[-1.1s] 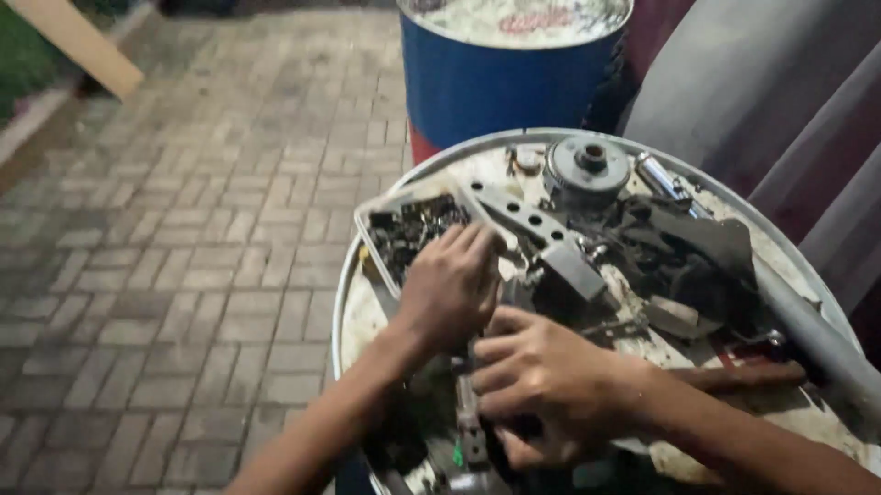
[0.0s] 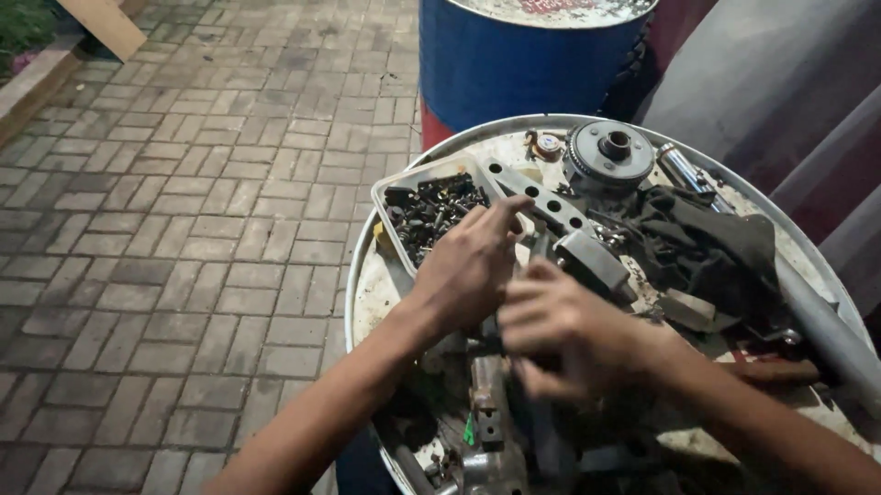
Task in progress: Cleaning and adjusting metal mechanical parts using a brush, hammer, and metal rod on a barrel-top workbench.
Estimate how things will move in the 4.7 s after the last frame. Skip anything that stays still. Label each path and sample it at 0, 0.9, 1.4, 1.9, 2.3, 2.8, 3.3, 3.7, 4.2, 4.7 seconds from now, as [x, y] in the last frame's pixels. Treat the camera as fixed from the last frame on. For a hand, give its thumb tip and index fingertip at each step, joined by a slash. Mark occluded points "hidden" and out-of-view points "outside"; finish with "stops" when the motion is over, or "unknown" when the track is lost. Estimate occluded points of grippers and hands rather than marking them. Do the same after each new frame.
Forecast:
dark gray flat brush: [546, 351] [573, 335] [554, 397] [568, 389] [565, 400] [566, 381] [568, 334] [565, 368] [563, 335] [583, 311]
right hand: [513, 367]/[527, 366] [555, 336]/[566, 345] [527, 418]/[534, 407] [534, 401]/[535, 392] [531, 408]/[523, 405] [545, 387]/[544, 382] [537, 334]/[541, 329] [535, 372]/[544, 366] [552, 329]/[541, 334] [552, 305]/[545, 304]

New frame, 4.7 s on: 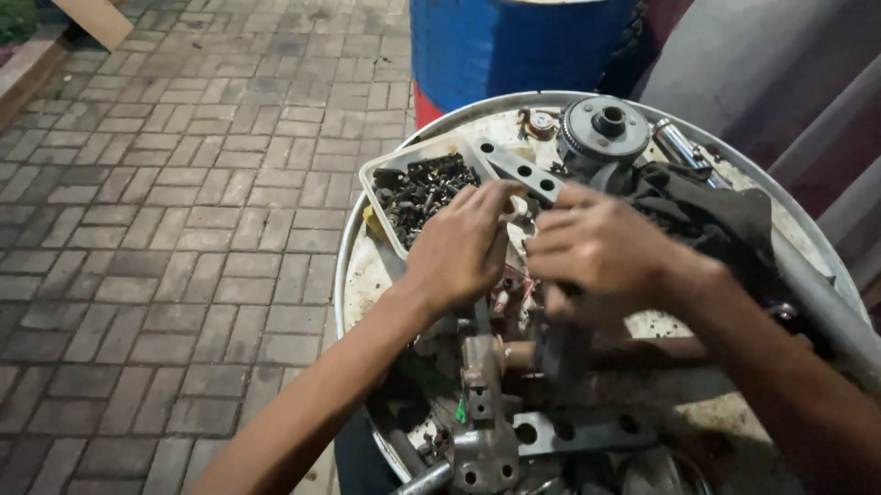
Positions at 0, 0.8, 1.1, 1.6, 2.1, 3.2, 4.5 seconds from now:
dark gray flat brush: [575, 286] [563, 308] [564, 361] [575, 344] [660, 268] [614, 348] [573, 349]
left hand: [493, 234]/[527, 196] [500, 233]/[526, 197] [499, 232]/[525, 194] [484, 249]/[525, 197] [492, 236]/[526, 196] [519, 235]/[522, 212] [519, 230]/[530, 211]
right hand: [544, 281]/[537, 281] [548, 320]/[540, 309] [537, 382]/[528, 372] [547, 356]/[560, 354] [626, 250]/[644, 267] [605, 373]/[571, 350] [587, 341]/[581, 330]

